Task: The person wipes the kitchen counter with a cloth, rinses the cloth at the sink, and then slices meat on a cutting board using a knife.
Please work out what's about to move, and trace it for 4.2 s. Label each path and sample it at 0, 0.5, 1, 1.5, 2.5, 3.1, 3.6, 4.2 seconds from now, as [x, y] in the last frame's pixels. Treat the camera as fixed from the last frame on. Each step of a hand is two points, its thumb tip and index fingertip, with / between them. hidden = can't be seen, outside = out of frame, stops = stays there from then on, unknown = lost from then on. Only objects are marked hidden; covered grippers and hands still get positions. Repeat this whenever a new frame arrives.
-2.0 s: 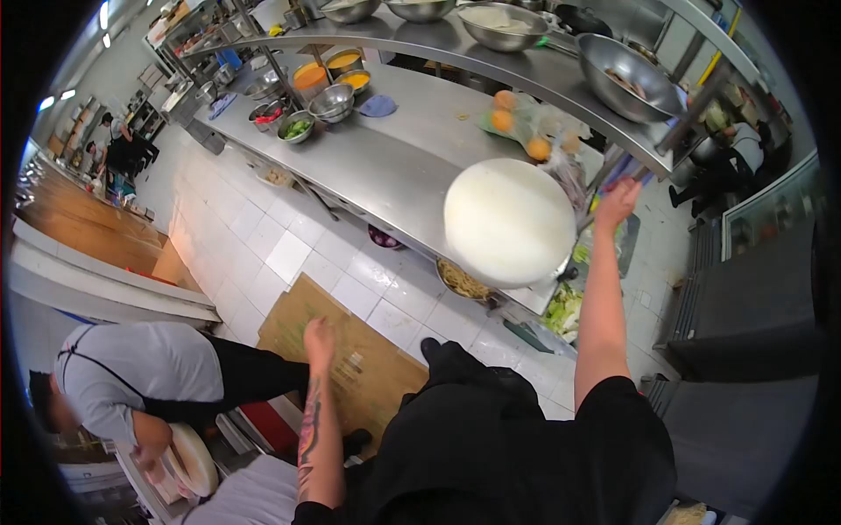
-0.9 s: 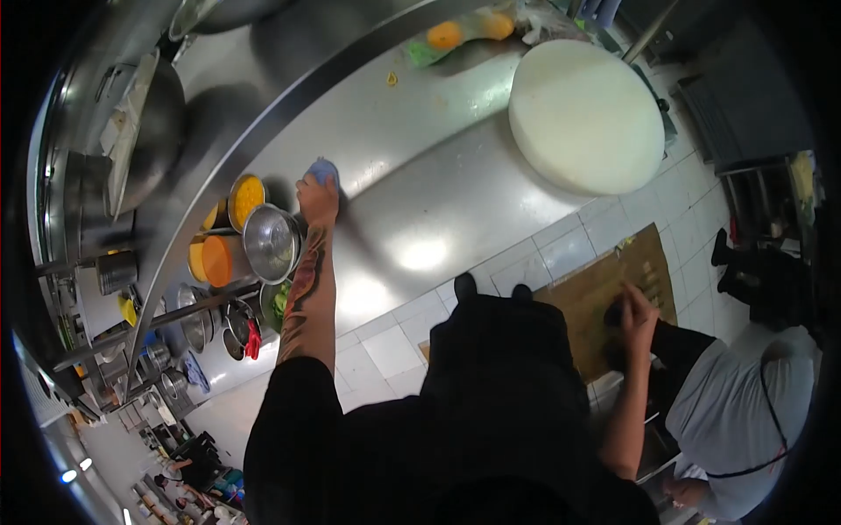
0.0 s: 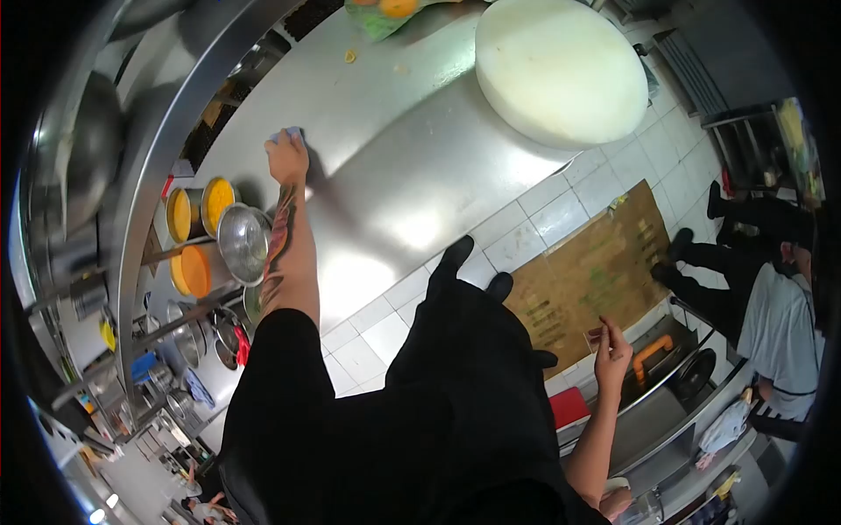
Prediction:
blue cloth: [288, 136] [461, 155] [460, 131] [300, 89] [362, 70] [437, 51] [614, 232] [655, 217]
left hand: [295, 133]/[284, 127] [467, 148]/[465, 137] [456, 146]/[456, 139] [294, 95]/[292, 86] [357, 80]/[355, 66] [427, 57]/[428, 45] [588, 215]/[596, 208] [658, 189]/[647, 186]
right hand: [605, 324]/[601, 315] [548, 329]/[544, 320] [564, 319]/[561, 312] [553, 342]/[550, 337] [565, 328]/[560, 325] [555, 341]/[550, 337] [583, 361]/[580, 357] [671, 438]/[671, 432]

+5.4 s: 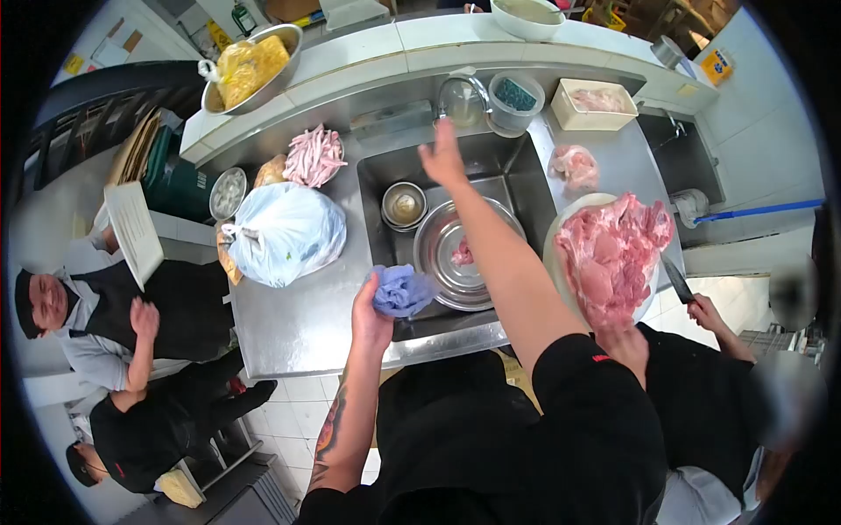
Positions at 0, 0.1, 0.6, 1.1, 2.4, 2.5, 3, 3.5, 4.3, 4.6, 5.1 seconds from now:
blue cloth: [401, 290] [410, 271] [469, 188] [479, 125] [485, 168] [484, 168] [486, 179] [485, 171] [482, 171] [479, 168] [470, 166]
left hand: [370, 270]/[386, 261] [384, 255]/[396, 249] [468, 175]/[474, 177] [489, 128]/[479, 120] [481, 136]/[481, 135] [483, 131]/[487, 131] [489, 119]/[492, 123] [478, 123]/[477, 122] [477, 118]/[477, 112] [483, 151]/[486, 152] [475, 133]/[471, 137]
right hand: [420, 144]/[439, 116] [417, 164]/[421, 137] [487, 120]/[476, 135] [477, 120]/[480, 111] [494, 121]/[487, 128] [488, 123]/[488, 131] [485, 122]/[483, 121] [484, 127]/[484, 135] [471, 137]/[477, 135] [481, 122]/[476, 126] [474, 131]/[473, 140]

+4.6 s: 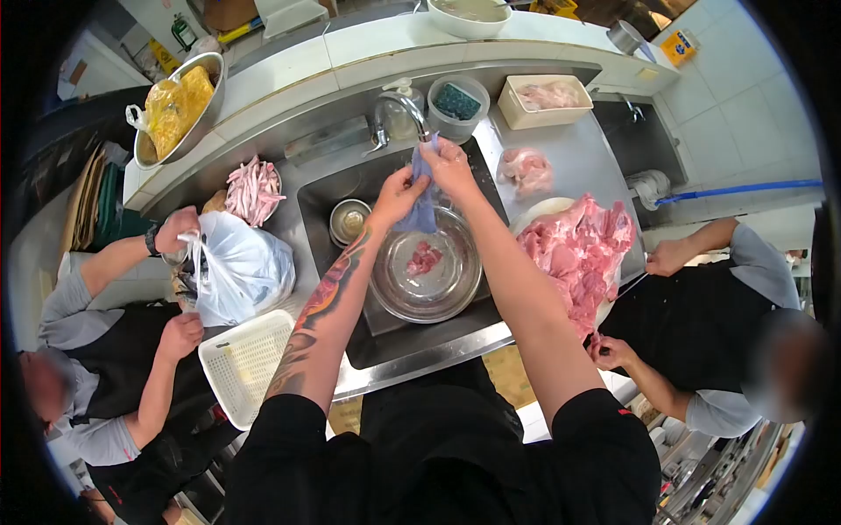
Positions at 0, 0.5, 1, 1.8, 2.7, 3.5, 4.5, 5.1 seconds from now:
blue cloth: [422, 190] [413, 188] [422, 200] [428, 188] [435, 161] [429, 160] [459, 169] [437, 178]
left hand: [425, 171]/[428, 170] [415, 152]/[412, 156] [413, 157]/[416, 157] [417, 154]/[417, 154] [442, 182]/[429, 143] [433, 169]/[435, 134] [431, 177]/[431, 173] [426, 168]/[437, 157]
right hand: [420, 142]/[416, 146] [413, 151]/[414, 158] [416, 165]/[417, 167] [420, 157]/[416, 148] [438, 129]/[436, 136] [436, 125]/[426, 131] [510, 132]/[496, 136] [429, 202]/[456, 179]

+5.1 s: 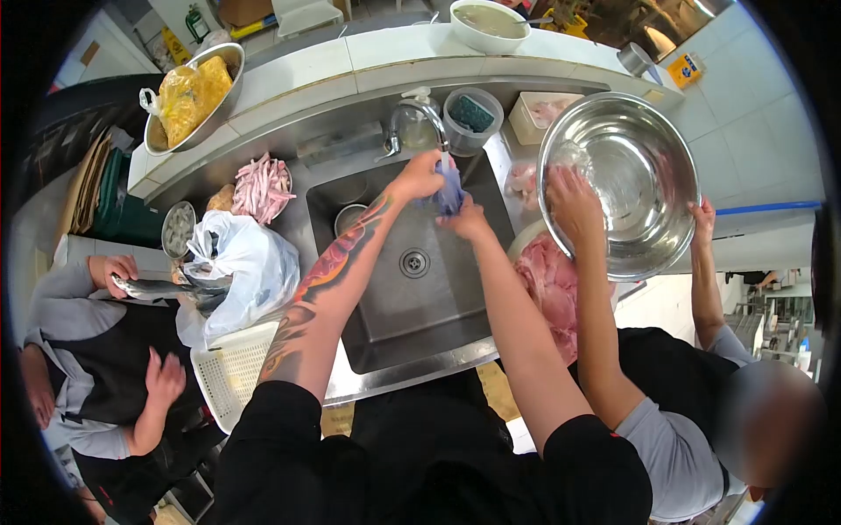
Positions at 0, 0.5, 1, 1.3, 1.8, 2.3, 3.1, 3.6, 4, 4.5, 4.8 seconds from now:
blue cloth: [448, 188] [431, 171] [427, 199] [417, 212] [397, 240] hidden hidden [406, 398] [434, 489] outside outside
left hand: [439, 178]/[450, 167] [406, 165]/[411, 158] [420, 166]/[423, 163] [435, 211]/[426, 207] [374, 204]/[393, 216] [408, 299]/[402, 301] [410, 320]/[406, 319] [393, 382]/[412, 385] [400, 365]/[407, 351] outside outside
right hand: [439, 211]/[465, 190] [438, 163]/[449, 138] [444, 201]/[418, 208] [435, 178]/[412, 182] [367, 231]/[377, 248] [346, 337]/[359, 335] [366, 355]/[369, 353] [406, 406]/[422, 393] [432, 490]/[450, 486] outside outside

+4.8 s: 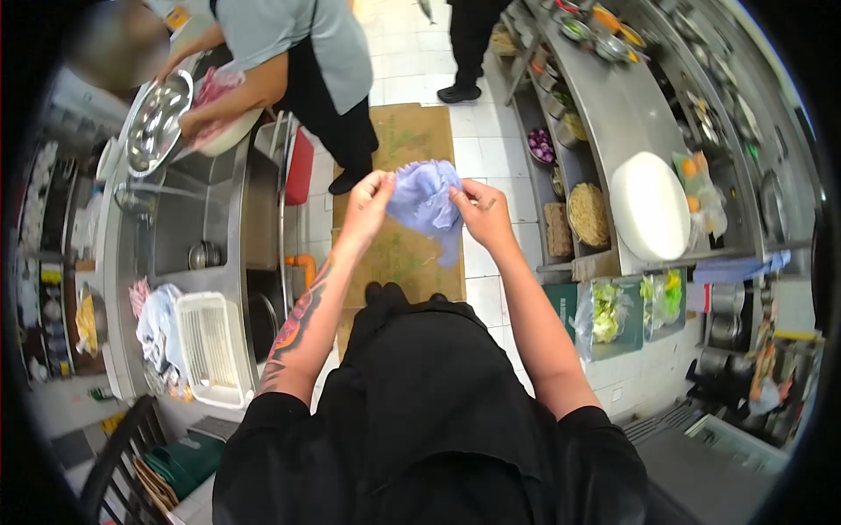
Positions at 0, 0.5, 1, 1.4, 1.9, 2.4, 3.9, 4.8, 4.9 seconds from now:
blue cloth: [424, 199] [533, 209] [492, 219] [510, 205] [567, 157] [635, 172] [631, 132] [565, 57] [559, 51]
left hand: [394, 170]/[396, 185] [507, 199]/[513, 176] [450, 177]/[475, 193] [456, 162]/[457, 167] [532, 79]/[529, 91] [625, 166]/[622, 162] [649, 164]/[658, 159] [566, 58]/[569, 51] [564, 55]/[563, 45]
right hand: [447, 190]/[445, 188] [588, 186]/[580, 180] [546, 201]/[520, 203] [569, 215]/[564, 211] [627, 204]/[634, 193] [633, 165]/[632, 165] [640, 186]/[640, 189] [621, 210]/[619, 216] [621, 215]/[618, 220]

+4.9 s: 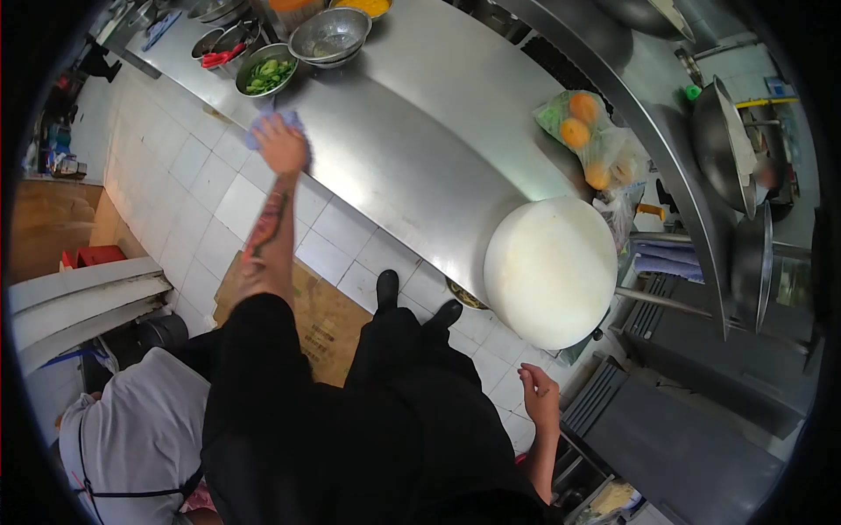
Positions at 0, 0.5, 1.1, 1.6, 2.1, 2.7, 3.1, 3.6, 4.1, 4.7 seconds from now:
blue cloth: [279, 134] [355, 116] [429, 155] [400, 170] stops
kitchen knife with dark handle: hidden hidden [591, 329] [591, 329] [591, 329] [641, 363] [606, 363] [583, 282] [594, 203] [588, 183]
clear plastic bag of meat: [615, 213] [615, 213] [615, 213] [615, 213] [615, 213] [622, 232] [617, 204] [522, 167] [529, 168] [536, 159]
left hand: [290, 124]/[275, 111] [380, 110]/[368, 99] [432, 153]/[438, 139] [411, 229]/[403, 198] [456, 141]/[440, 132] [642, 205]/[646, 198] [633, 159]/[638, 151] [535, 146]/[544, 135] [561, 140]/[557, 138] [568, 149]/[568, 144]
right hand: [522, 369]/[523, 365] [520, 371]/[522, 365] [579, 374]/[577, 368] [589, 369]/[590, 364] [593, 354]/[603, 345] [643, 372]/[643, 369] [592, 399]/[597, 383] [575, 304]/[566, 298] [585, 217]/[577, 213] [572, 202]/[561, 204]

